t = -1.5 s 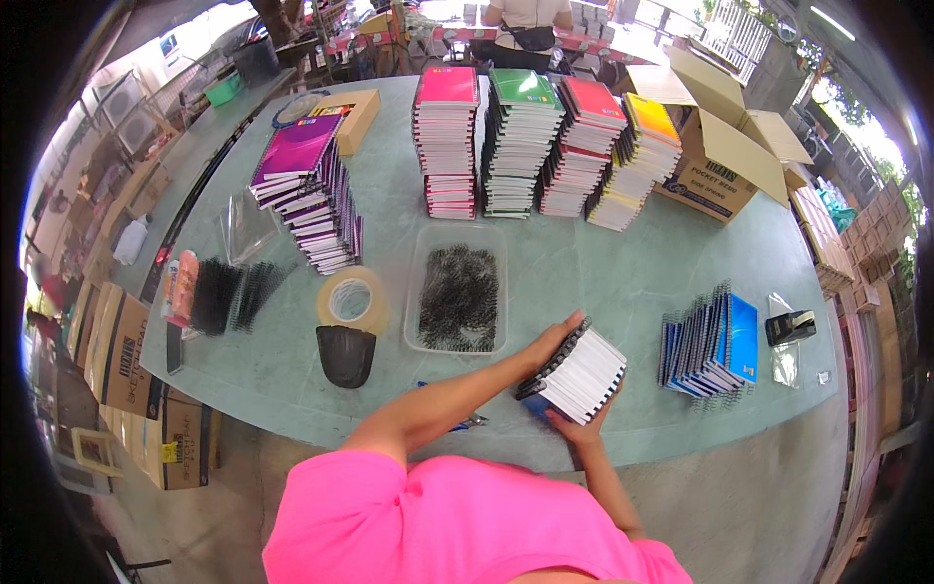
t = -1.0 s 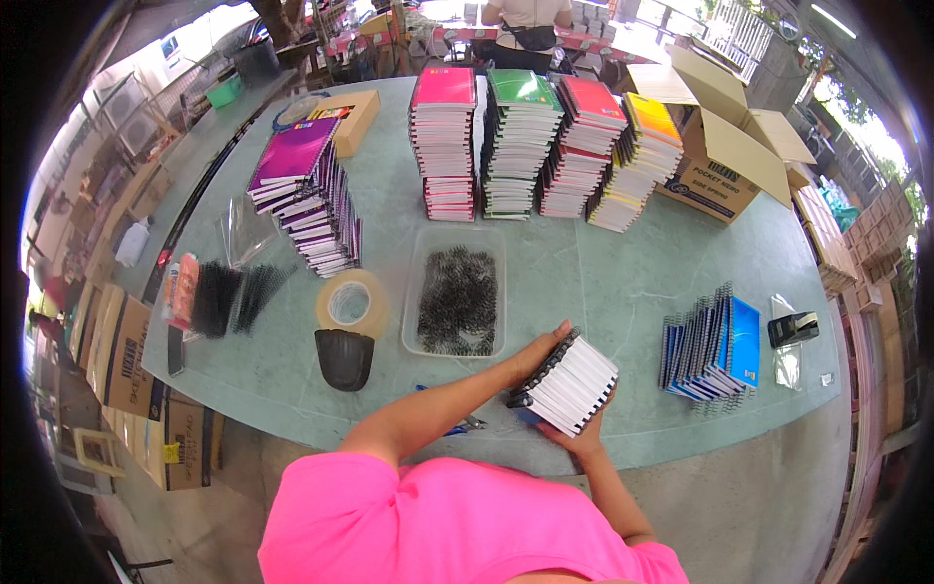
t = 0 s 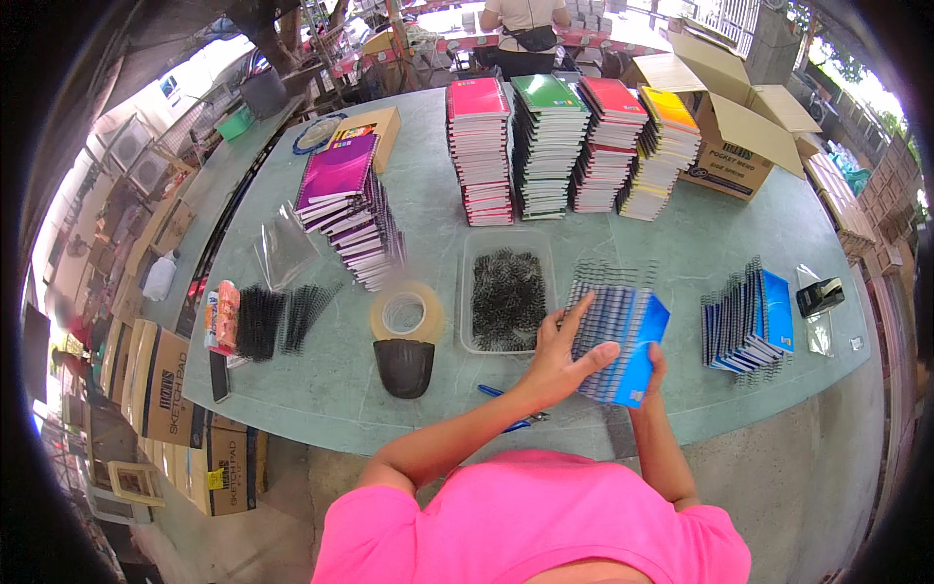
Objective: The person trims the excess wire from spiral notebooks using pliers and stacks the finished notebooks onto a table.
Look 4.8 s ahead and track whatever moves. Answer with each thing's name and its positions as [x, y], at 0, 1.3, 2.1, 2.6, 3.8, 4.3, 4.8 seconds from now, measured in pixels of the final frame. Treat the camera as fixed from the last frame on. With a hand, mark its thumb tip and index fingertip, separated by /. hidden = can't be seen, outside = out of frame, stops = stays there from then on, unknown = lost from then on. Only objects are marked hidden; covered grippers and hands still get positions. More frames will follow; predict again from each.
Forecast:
stack of blue spiral notebooks: [617, 342] [576, 350] [591, 313] [600, 309] [611, 327] [593, 326] [593, 321]
blue-handled pliers: [522, 418] [600, 280] [493, 272] [521, 299] [499, 270] [501, 275] [500, 278]
left hand: [605, 351]/[580, 298] [590, 301]/[593, 255] [488, 288]/[482, 262] [547, 319]/[525, 315] [487, 288]/[496, 255] [479, 293]/[487, 264] [478, 294]/[493, 265]
right hand: [655, 345]/[618, 325] [624, 307]/[583, 288] [643, 297]/[607, 285] [636, 300]/[603, 285] [653, 304]/[615, 293] [647, 295]/[606, 287] [650, 293]/[606, 284]

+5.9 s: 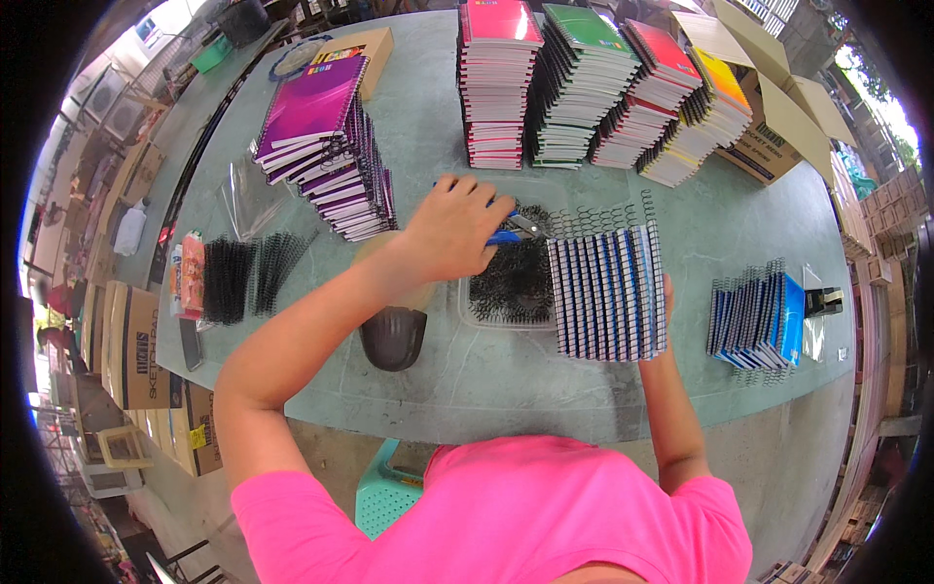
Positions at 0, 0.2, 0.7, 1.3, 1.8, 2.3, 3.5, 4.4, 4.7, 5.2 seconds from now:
blue-handled pliers: [511, 229] [516, 233] [520, 236] [526, 238] [524, 234] [527, 230] [542, 233] [548, 239] [544, 229] [544, 232]
left hand: [485, 243]/[502, 209] [492, 249]/[514, 214] [489, 251]/[510, 218] [493, 250]/[512, 220] [494, 247]/[515, 217] [495, 244]/[518, 211] [513, 244]/[533, 211] [521, 253]/[533, 222] [516, 243]/[534, 211] [527, 247]/[531, 217]

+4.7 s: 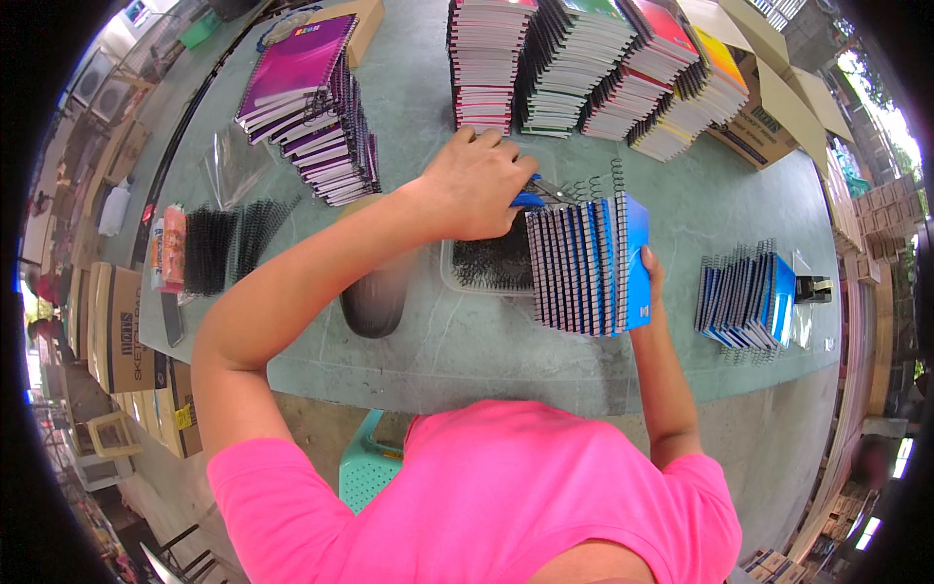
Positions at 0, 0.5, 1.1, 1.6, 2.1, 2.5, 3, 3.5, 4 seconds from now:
blue-handled pliers: [531, 193] [531, 196] [540, 192] [549, 189] [520, 202] [551, 182] [534, 176] [563, 180] [558, 161]
left hand: [503, 205]/[522, 174] [514, 210]/[518, 179] [520, 211]/[524, 179] [525, 205]/[536, 174] [514, 225]/[510, 199] [556, 230]/[566, 209] [560, 186]/[556, 188] [558, 207]/[564, 187] [575, 178]/[567, 189]
right hand: [645, 249]/[602, 231] [639, 250]/[596, 234] [634, 254]/[591, 240] [635, 256]/[589, 239] [633, 262]/[592, 249] [634, 255]/[591, 243] [638, 249]/[599, 235] stops

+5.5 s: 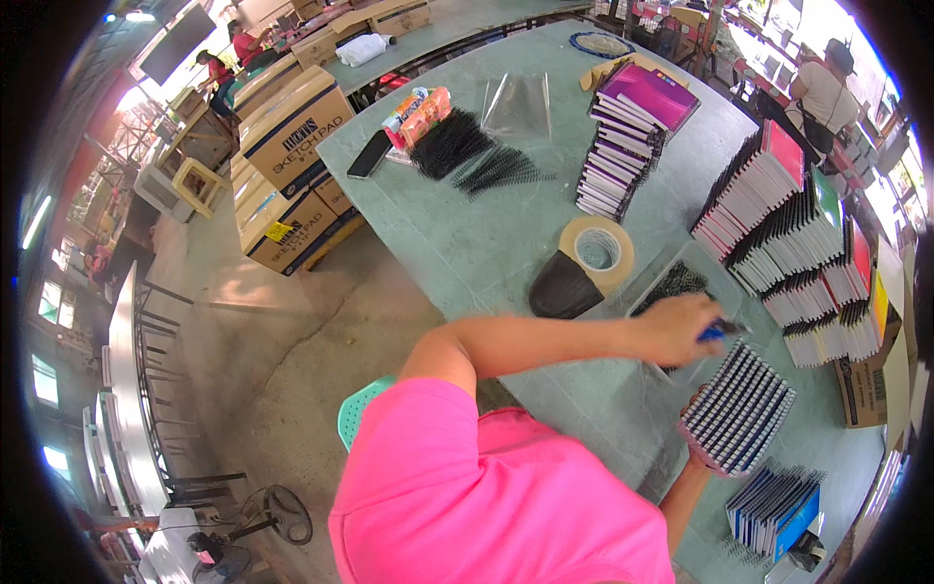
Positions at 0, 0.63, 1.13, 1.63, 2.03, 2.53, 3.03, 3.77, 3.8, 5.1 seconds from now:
stack of blue spiral notebooks: [737, 407] [718, 402] [734, 400] [720, 420] [717, 425] [715, 424] [710, 411] [706, 409] [706, 410] [700, 415]
blue-handled pliers: [715, 331] [754, 411] [731, 339] [790, 379] [696, 343] [693, 343] [683, 332] [682, 352] [679, 351] [688, 360]
left hand: [714, 360]/[715, 322] [742, 431]/[763, 394] [752, 363]/[728, 330] [781, 398]/[798, 360] [717, 334]/[700, 367] [716, 325]/[701, 372] [702, 338]/[683, 340] [710, 348]/[684, 360] [708, 348]/[683, 354] [720, 357]/[684, 367]
right hand: [744, 418]/[728, 389] [742, 423]/[733, 383] [700, 397]/[736, 377] [744, 424]/[740, 388] [742, 446]/[737, 409] [740, 446]/[733, 406] [750, 439]/[740, 397] [750, 436]/[736, 391] [750, 436]/[736, 391] [741, 439]/[726, 394]

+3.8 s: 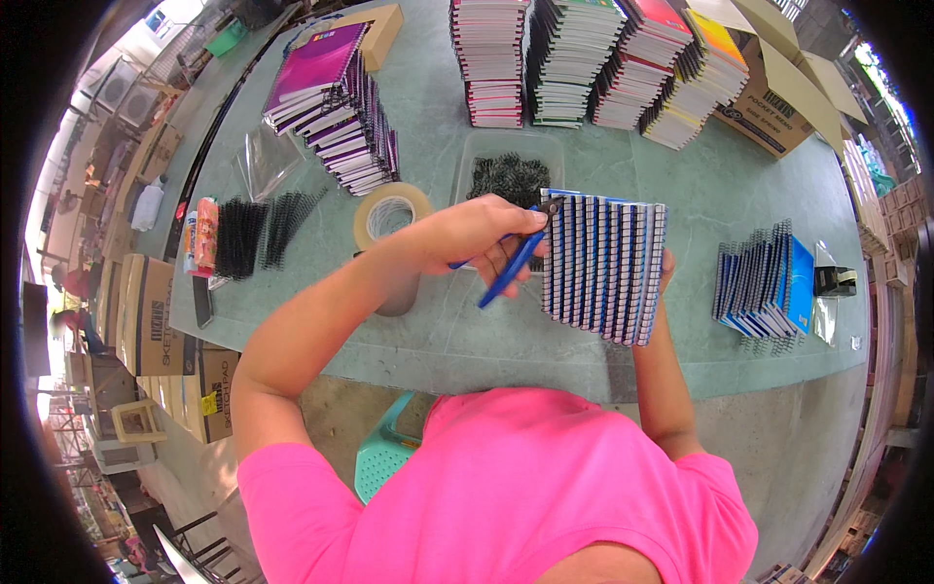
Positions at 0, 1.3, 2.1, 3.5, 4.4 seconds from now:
stack of blue spiral notebooks: [603, 266] [601, 275] [602, 284] [602, 280] [618, 293]
blue-handled pliers: [514, 248] [525, 251] [536, 266] [559, 226] [571, 275]
left hand: [536, 224]/[525, 244] [551, 224]/[532, 257] [558, 229]/[555, 283] [568, 249]/[543, 226] [596, 235]/[591, 292]
right hand: [669, 253]/[619, 226] [661, 264]/[611, 236] [656, 273]/[604, 245] [652, 270]/[604, 241] [654, 280]/[603, 251]

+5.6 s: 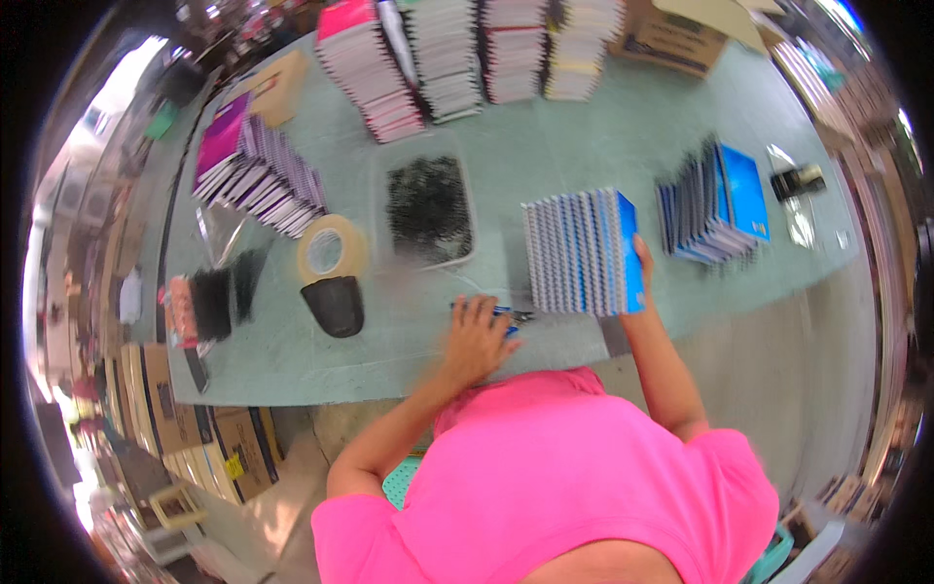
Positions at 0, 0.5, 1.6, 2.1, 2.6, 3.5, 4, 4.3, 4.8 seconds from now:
stack of blue spiral notebooks: [584, 253] [393, 127] [340, 129] [348, 115] stops
stack of blue spiral notebooks: [719, 204] [719, 204] [719, 204] [719, 204] [719, 204] [732, 210] [744, 239] [712, 255] [595, 267]
left hand: [517, 341]/[508, 311] [316, 161]/[339, 147] [333, 141]/[338, 150] [341, 114]/[339, 133] [569, 141]/[560, 128] [728, 182]/[701, 184] [763, 184]/[712, 161] [762, 214]/[731, 159] [647, 197]/[627, 143]
right hand: [640, 238]/[599, 225] [405, 89]/[379, 115] [333, 126]/[346, 141] [386, 134]/[400, 100] [795, 166]/[783, 181] [755, 178]/[724, 196] [779, 231]/[746, 214] [753, 243]/[707, 216] [648, 234]/[593, 212]

